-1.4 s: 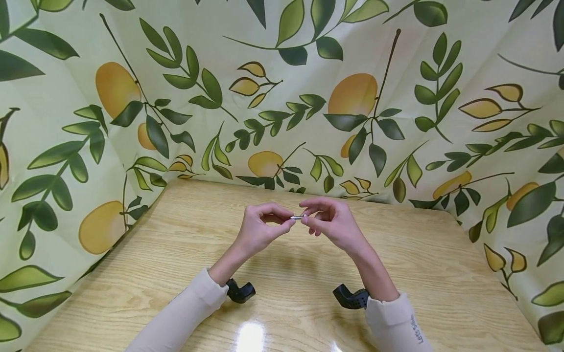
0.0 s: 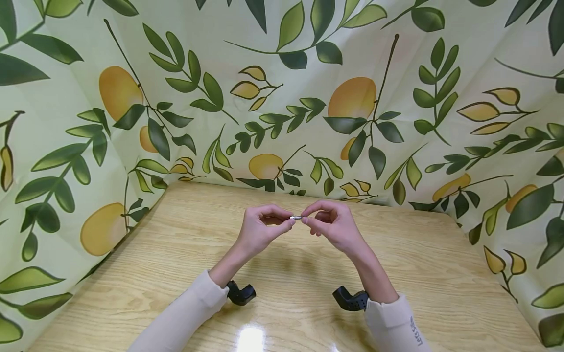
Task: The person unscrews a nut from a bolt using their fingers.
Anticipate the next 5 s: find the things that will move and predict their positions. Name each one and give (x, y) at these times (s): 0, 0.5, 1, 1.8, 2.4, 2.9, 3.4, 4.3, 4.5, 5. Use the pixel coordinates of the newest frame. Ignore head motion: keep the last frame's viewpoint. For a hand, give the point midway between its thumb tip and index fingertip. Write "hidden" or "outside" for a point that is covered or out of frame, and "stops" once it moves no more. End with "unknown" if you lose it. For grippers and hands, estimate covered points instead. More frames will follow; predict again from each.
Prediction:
small silver bolt: (296, 217) (298, 216) (297, 218) (297, 217) (298, 217) (297, 217) (297, 217) (294, 223) (294, 224) (297, 230)
small silver nut: (302, 217) (305, 216) (306, 218) (305, 216) (306, 218) (306, 216) (306, 217) (321, 212) (326, 214) (329, 215)
right hand: (305, 221) (304, 221) (306, 222) (305, 222) (307, 221) (306, 219) (307, 221) (322, 215) (327, 216) (330, 217)

